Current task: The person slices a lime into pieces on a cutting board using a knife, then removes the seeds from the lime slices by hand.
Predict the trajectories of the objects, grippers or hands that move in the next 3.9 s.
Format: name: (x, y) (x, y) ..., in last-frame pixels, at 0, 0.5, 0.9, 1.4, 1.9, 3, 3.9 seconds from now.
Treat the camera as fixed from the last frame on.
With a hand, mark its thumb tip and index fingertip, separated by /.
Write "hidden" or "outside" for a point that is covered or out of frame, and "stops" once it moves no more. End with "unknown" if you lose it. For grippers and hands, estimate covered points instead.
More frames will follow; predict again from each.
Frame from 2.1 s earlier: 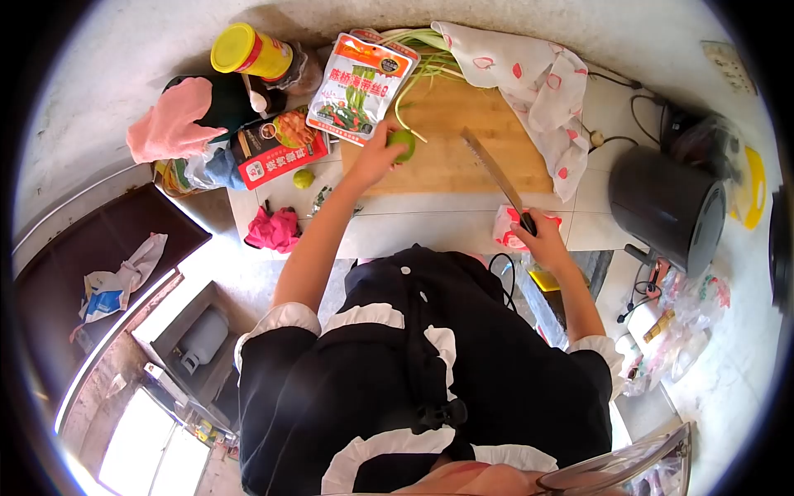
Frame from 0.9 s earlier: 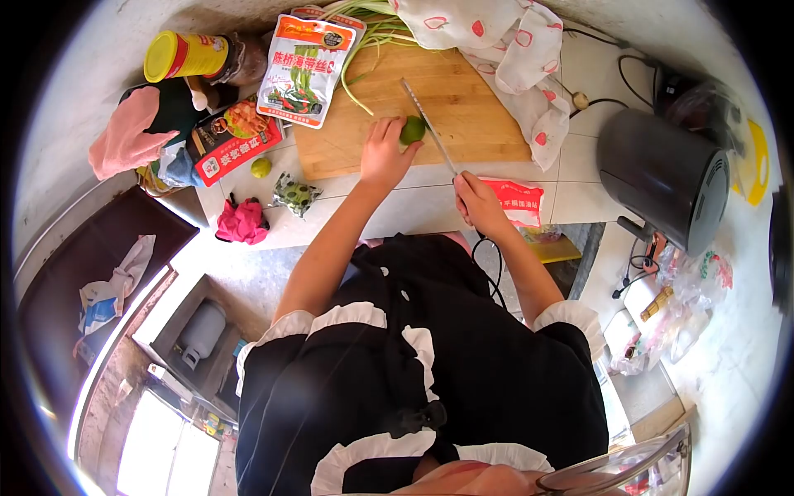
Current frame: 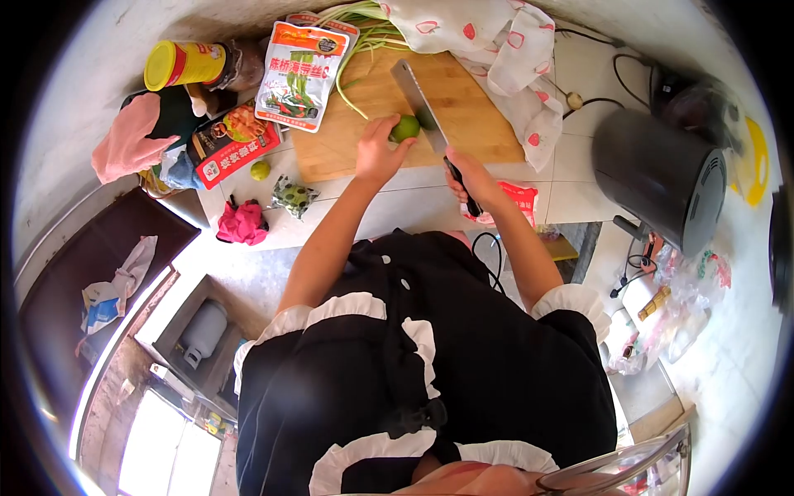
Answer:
green lime: (404, 128) (409, 129) (405, 131) (404, 130) (402, 132) (386, 149) (412, 141)
black-handled kitchen knife: (433, 129) (439, 136) (433, 144) (430, 133) (424, 131) (469, 164) (438, 163)
left hand: (413, 139)/(399, 118) (416, 139)/(402, 117) (418, 142)/(390, 128) (418, 141)/(392, 124) (415, 144)/(388, 126) (401, 162)/(373, 143) (423, 156)/(394, 139)
right hand: (449, 147)/(452, 175) (453, 145)/(458, 175) (445, 157)/(453, 184) (442, 145)/(443, 172) (432, 139)/(434, 163) (478, 181)/(478, 199) (452, 188)/(454, 205)

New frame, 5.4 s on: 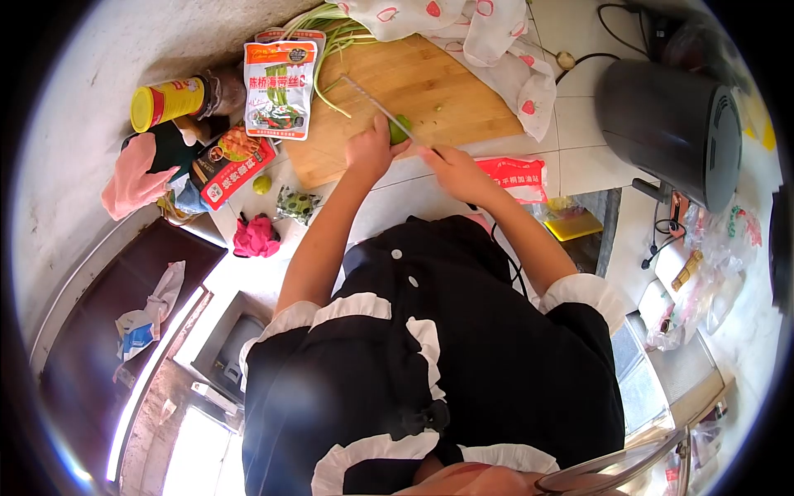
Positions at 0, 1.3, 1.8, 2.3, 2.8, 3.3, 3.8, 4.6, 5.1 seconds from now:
black-handled kitchen knife: (407, 134) (434, 155) (398, 120) (420, 136) (411, 139) (412, 140) (409, 138) (396, 129) (407, 136)
left hand: (406, 145)/(378, 113) (409, 142)/(381, 116) (406, 145)/(380, 116) (406, 147)/(375, 127) (407, 149)/(380, 128) (411, 150)/(380, 132) (406, 150)/(378, 121) (403, 147)/(376, 130) (406, 146)/(375, 122)
right hand: (420, 151)/(426, 163) (451, 176)/(453, 192) (409, 136)/(410, 153) (437, 154)/(443, 177) (430, 162)/(442, 180) (430, 163)/(439, 180) (425, 158)/(433, 175) (414, 146)/(418, 160) (421, 149)/(428, 166)

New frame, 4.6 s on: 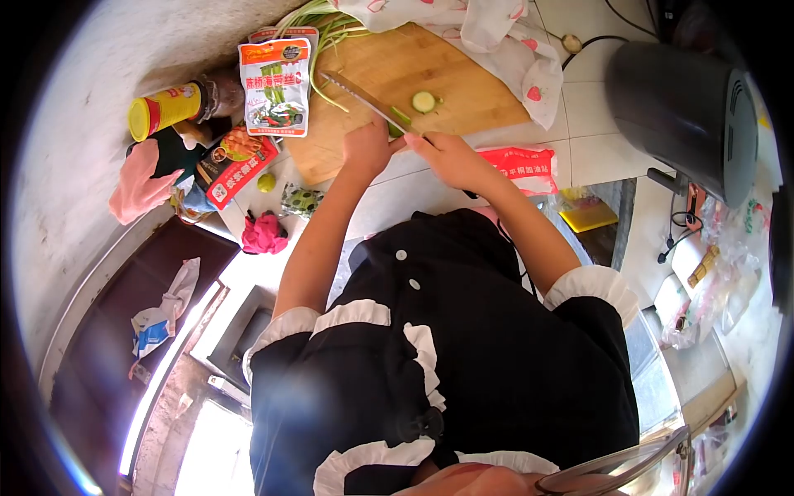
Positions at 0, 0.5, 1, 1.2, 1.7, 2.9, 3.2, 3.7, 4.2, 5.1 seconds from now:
black-handled kitchen knife: (392, 122) (404, 129) (416, 137) (403, 122) (399, 119) (410, 128) (402, 125) (400, 123) (405, 127) (407, 130)
right hand: (411, 139)/(417, 152) (418, 142)/(429, 158) (431, 152)/(441, 167) (413, 130)/(422, 153) (411, 128)/(422, 154) (431, 138)/(443, 169) (424, 139)/(437, 166) (421, 132)/(439, 163) (426, 138)/(440, 169) (423, 139)/(437, 173)

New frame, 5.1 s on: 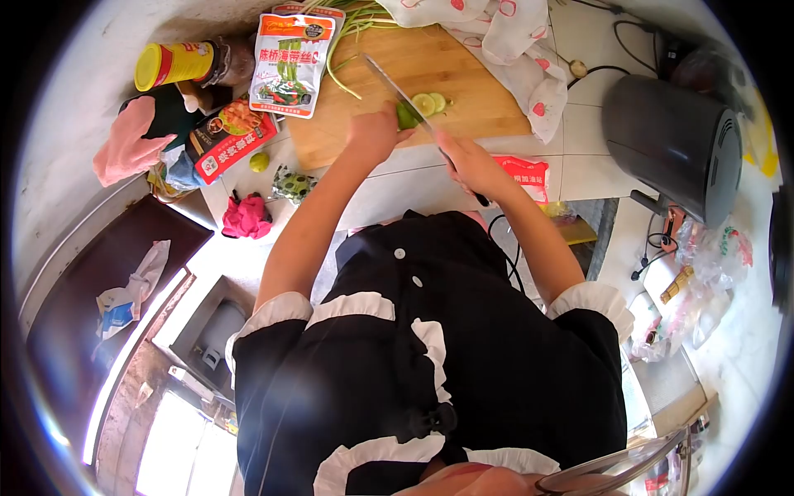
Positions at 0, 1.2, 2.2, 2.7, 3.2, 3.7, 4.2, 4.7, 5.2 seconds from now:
black-handled kitchen knife: (424, 123) (434, 136) (433, 142) (428, 140) (403, 107) (438, 141) (420, 138) stops
right hand: (441, 133)/(446, 169) (452, 151)/(454, 183) (448, 157)/(451, 188) (444, 160)/(442, 184) (415, 119)/(414, 144) (455, 157)/(457, 185) (441, 157)/(445, 183) stops

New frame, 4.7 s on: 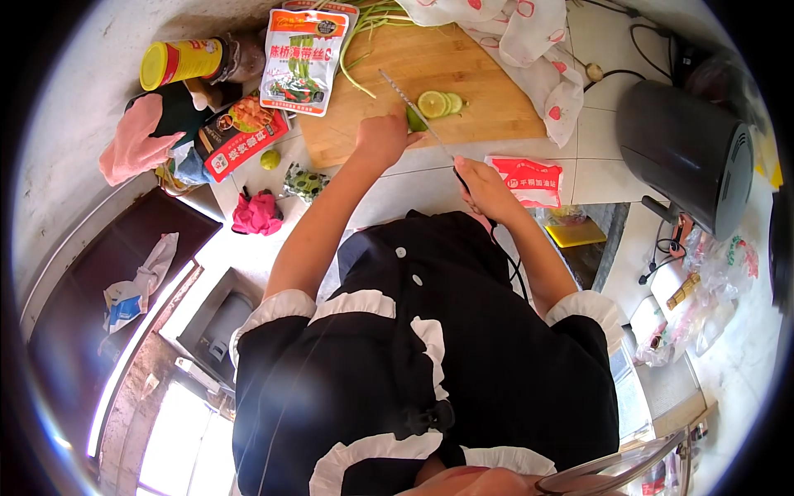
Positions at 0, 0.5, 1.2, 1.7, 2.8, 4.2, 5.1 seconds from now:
black-handled kitchen knife: (438, 139) (437, 140) (428, 136) (434, 141) (428, 129) (412, 136) (424, 137)
left hand: (424, 137)/(394, 121) (423, 137)/(393, 123) (420, 137)/(392, 122) (421, 135)/(393, 123) (421, 135)/(395, 119) (406, 138)/(393, 119) (415, 132)/(400, 119)
right hand: (457, 157)/(462, 183) (459, 159)/(464, 185) (442, 154)/(450, 178) (453, 164)/(457, 188) (444, 140)/(454, 172) (429, 152)/(434, 184) (441, 150)/(450, 181)

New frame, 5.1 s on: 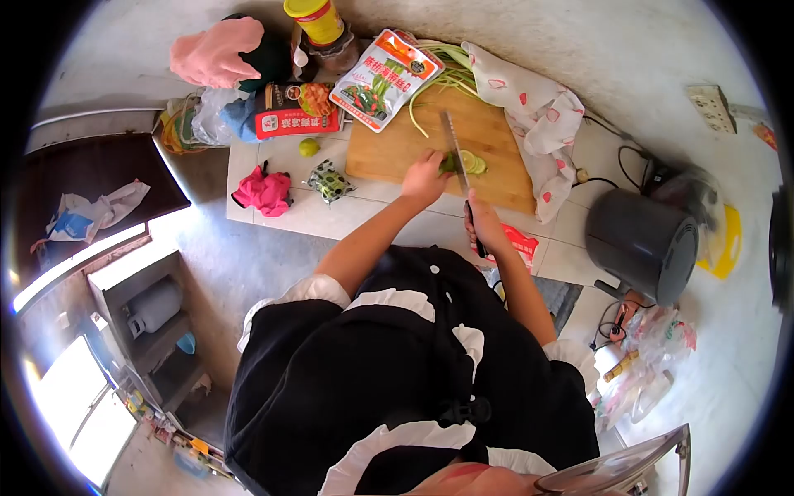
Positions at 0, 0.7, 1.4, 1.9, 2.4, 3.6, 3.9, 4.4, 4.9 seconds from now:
right hand: (472, 191)/(469, 217) (477, 182)/(475, 209) (482, 186)/(480, 217) (488, 199)/(483, 228) (481, 204)/(478, 232) (473, 196)/(469, 224) (470, 191)/(466, 217) (477, 182)/(472, 210) (477, 191)/(473, 217)

